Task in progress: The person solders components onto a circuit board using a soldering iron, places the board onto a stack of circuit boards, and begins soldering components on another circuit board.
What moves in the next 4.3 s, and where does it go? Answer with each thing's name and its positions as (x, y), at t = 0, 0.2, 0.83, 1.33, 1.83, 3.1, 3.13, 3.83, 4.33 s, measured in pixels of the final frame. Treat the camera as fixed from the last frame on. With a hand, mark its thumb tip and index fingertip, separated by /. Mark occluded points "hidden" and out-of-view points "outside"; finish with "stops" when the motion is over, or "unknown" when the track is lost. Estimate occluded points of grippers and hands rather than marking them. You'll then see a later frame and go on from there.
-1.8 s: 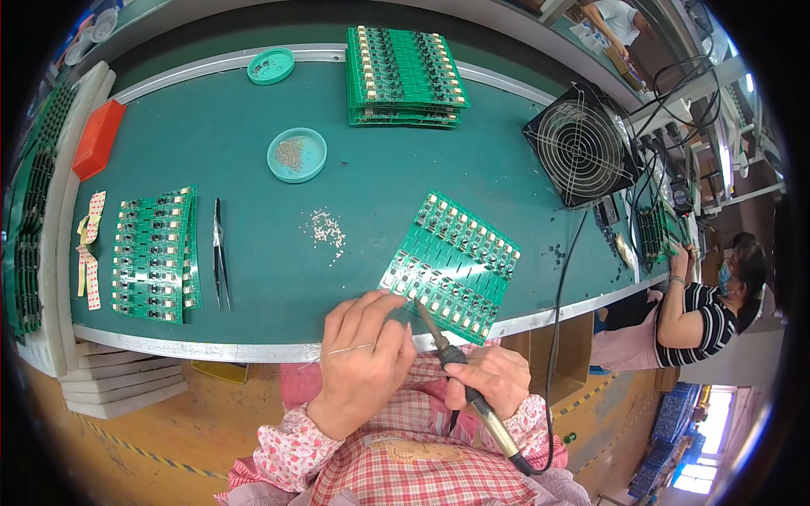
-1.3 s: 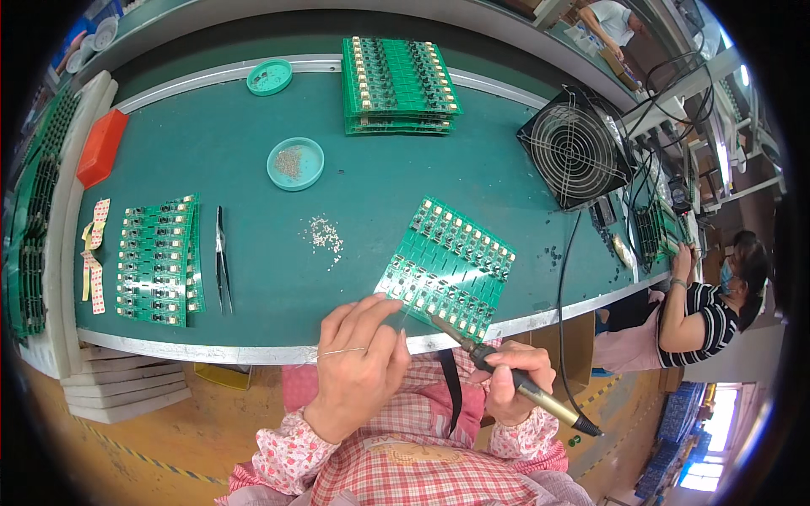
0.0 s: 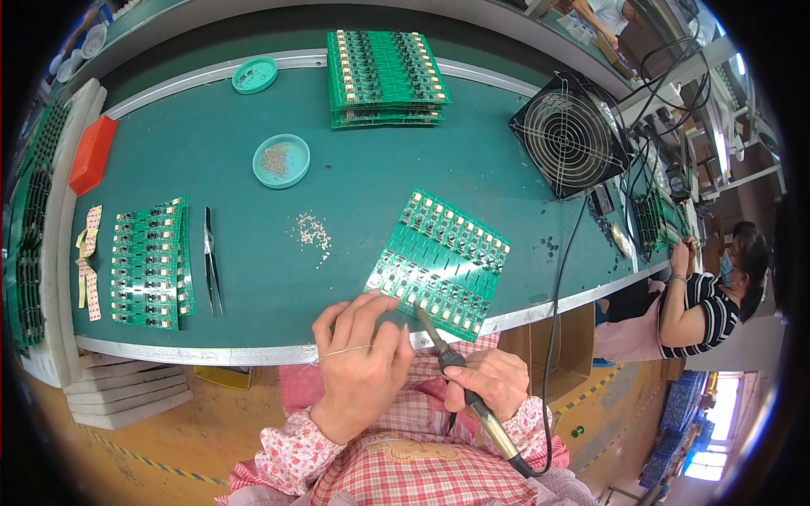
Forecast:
soldering iron: (470, 392) (490, 385) (620, 284) (613, 248) (487, 288) (630, 206) (631, 205) (461, 306) (504, 369)
green circuit board panel: (440, 264) (440, 264) (440, 264) (431, 261) (414, 262) (433, 265) (433, 265) (406, 262) (408, 258)
thin solder wire: (359, 347) (353, 349) (365, 349) (412, 342) (392, 349) (367, 342) (353, 355) (313, 360) (328, 361)
left hand: (396, 333)/(392, 335) (392, 335)/(387, 337) (410, 338)/(402, 348) (463, 338)/(453, 322) (444, 344)/(437, 334) (366, 347)/(364, 347) (367, 345)/(365, 345) (358, 339)/(349, 352) (374, 343)/(365, 352)
right hand: (447, 375)/(450, 365) (462, 373)/(470, 365) (620, 273)/(619, 261) (603, 239)/(612, 228) (465, 302)/(486, 266) (627, 193)/(627, 177) (626, 197)/(627, 182) (424, 332)/(445, 282) (471, 351)/(483, 334)

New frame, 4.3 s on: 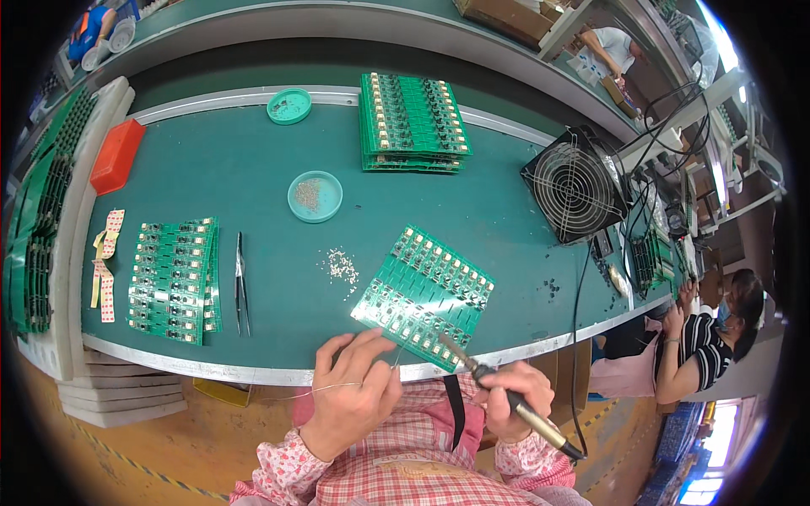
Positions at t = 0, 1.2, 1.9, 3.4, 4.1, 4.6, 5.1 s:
soldering iron: (509, 397) (457, 417) (492, 415) (490, 413) (473, 418) (457, 427) (504, 418)
thin solder wire: (346, 385) (348, 378) (343, 380) (356, 380) (359, 377) (356, 378) (364, 383)
left hand: (390, 370)/(381, 378) (393, 365)/(384, 370) (387, 367)/(381, 374) (398, 367)/(392, 372) (401, 365)/(395, 370) (397, 365)/(393, 369) (405, 373)/(400, 378)
right hand: (478, 381)/(492, 366) (441, 404)/(439, 399) (466, 401)/(474, 394) (462, 397)/(469, 392) (453, 400)/(456, 397) (444, 408)/(444, 404) (480, 404)/(486, 398)

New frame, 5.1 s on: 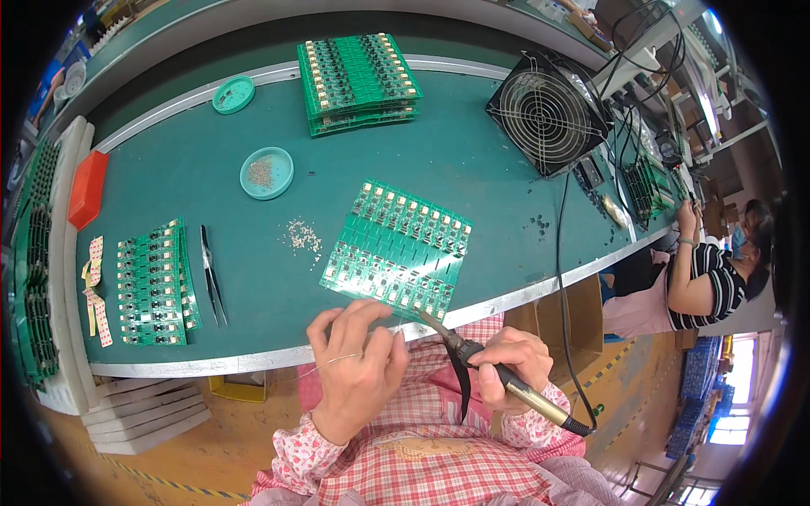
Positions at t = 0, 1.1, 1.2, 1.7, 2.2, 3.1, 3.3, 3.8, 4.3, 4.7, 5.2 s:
soldering iron: (502, 376) (473, 385) (473, 383) (511, 377) (501, 377) (481, 385) (506, 381) (520, 375) (508, 377) (486, 393) (527, 370)
thin solder wire: (349, 355) (351, 351) (351, 351) (361, 355) (364, 353) (361, 350) (359, 355) (373, 357) stops
left hand: (391, 339)/(385, 345) (392, 334)/(385, 340) (392, 334)/(385, 340) (401, 340)/(397, 345) (403, 338)/(397, 343) (403, 336)/(398, 340) (403, 341)/(398, 343) (413, 343)/(409, 341) stops
right hand: (473, 363)/(479, 355) (456, 370)/(451, 366) (457, 369)/(453, 365) (484, 367)/(490, 359) (472, 364)/(479, 356) (468, 375)/(465, 369) (484, 375)/(486, 366) (497, 366)/(503, 358) (489, 367)/(493, 359) (470, 380)/(470, 375) (506, 367)/(507, 363)

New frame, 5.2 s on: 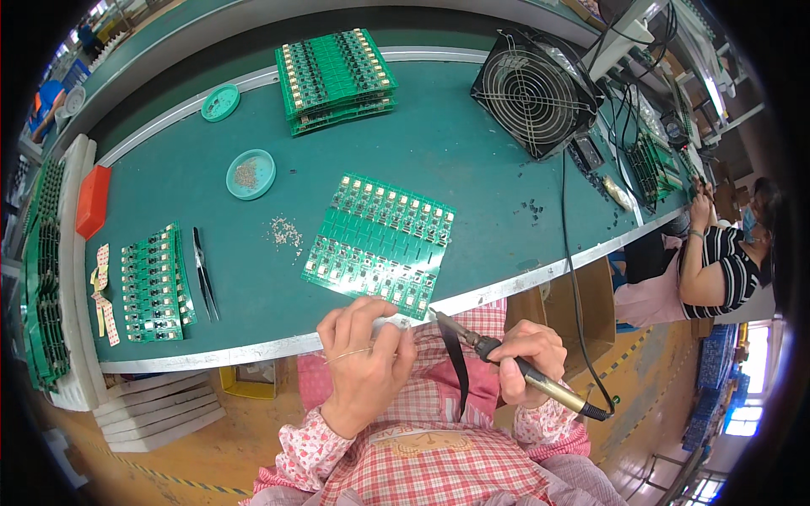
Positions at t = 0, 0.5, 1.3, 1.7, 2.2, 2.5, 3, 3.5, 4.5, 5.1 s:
soldering iron: (516, 364) (514, 368) (500, 377) (506, 379) (507, 352) (446, 287) (458, 283) (507, 279) (470, 313) (510, 279)
green circuit board panel: (381, 244) (381, 244) (381, 244) (381, 244) (381, 244) (382, 243) (370, 246) (372, 245) (420, 238) (431, 251)
thin solder wire: (359, 350) (372, 350) (371, 348) (371, 346) (351, 347) (283, 221) hidden hidden (367, 348) (316, 336)
right hand: (494, 360)/(495, 356) (491, 358)/(496, 353) (479, 368)/(480, 362) (483, 372)/(484, 364) (480, 351)/(485, 333) (407, 322)/(440, 263) (424, 311)/(449, 260) (461, 305)/(496, 253) (449, 344)/(451, 328) (474, 322)/(487, 271)

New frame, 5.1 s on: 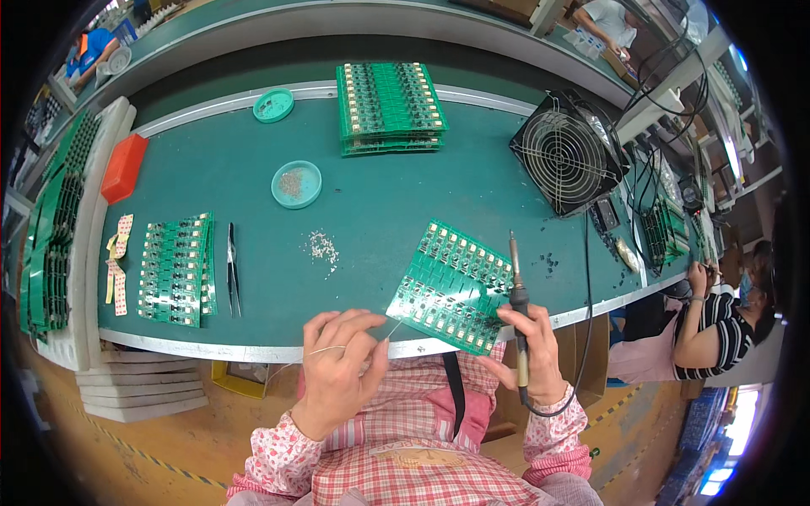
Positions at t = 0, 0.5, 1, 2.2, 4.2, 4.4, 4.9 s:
soldering iron: (520, 323) (505, 377) (476, 380) (486, 380) (501, 362) (478, 362) (482, 350)
thin solder wire: (335, 348) (349, 345) (355, 345) (351, 332) (429, 380) (391, 387) (335, 357)
left hand: (379, 343)/(371, 352) (389, 337)/(384, 347) (393, 336)/(387, 341) (393, 331)/(385, 335) (465, 391)/(471, 384) (433, 389)/(422, 389) (386, 349)/(378, 357)
right hand: (481, 357)/(502, 313) (477, 365)/(485, 356) (448, 365)/(458, 358) (456, 366)/(468, 358) (472, 382)/(479, 362) (456, 382)/(459, 371) (458, 359)/(459, 343)

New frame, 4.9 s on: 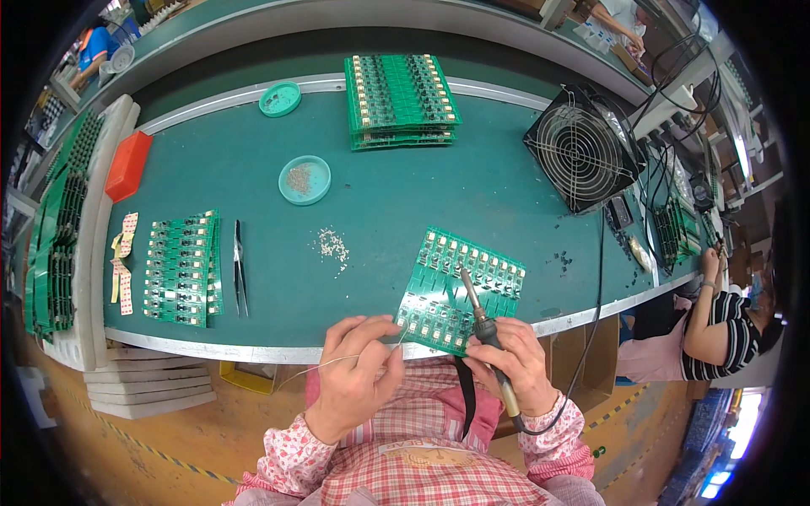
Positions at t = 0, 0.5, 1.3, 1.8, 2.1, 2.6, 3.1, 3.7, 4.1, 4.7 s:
soldering iron: (494, 350) (505, 396) (525, 390) (496, 399) (494, 398) (467, 408) (493, 403) (506, 397) (480, 406) (525, 393)
thin solder wire: (343, 358) (359, 373) (354, 384) (361, 377) (364, 374) (363, 373) (361, 371) (371, 368) stops
left hand: (396, 350)/(387, 358) (405, 364)/(397, 370) (402, 369)/(393, 385) (405, 359)/(399, 370) (408, 356)/(401, 366) (406, 355)/(399, 369) (405, 355)/(398, 368) (415, 353)/(409, 360) stops
right hand: (469, 359)/(470, 344) (476, 388)/(483, 374) (498, 374)/(505, 364) (471, 392)/(477, 383) (466, 389)/(471, 382) (455, 398)/(449, 393) (468, 393)/(467, 384) (480, 389)/(485, 380) (468, 393)/(466, 390) (499, 381)/(496, 376)

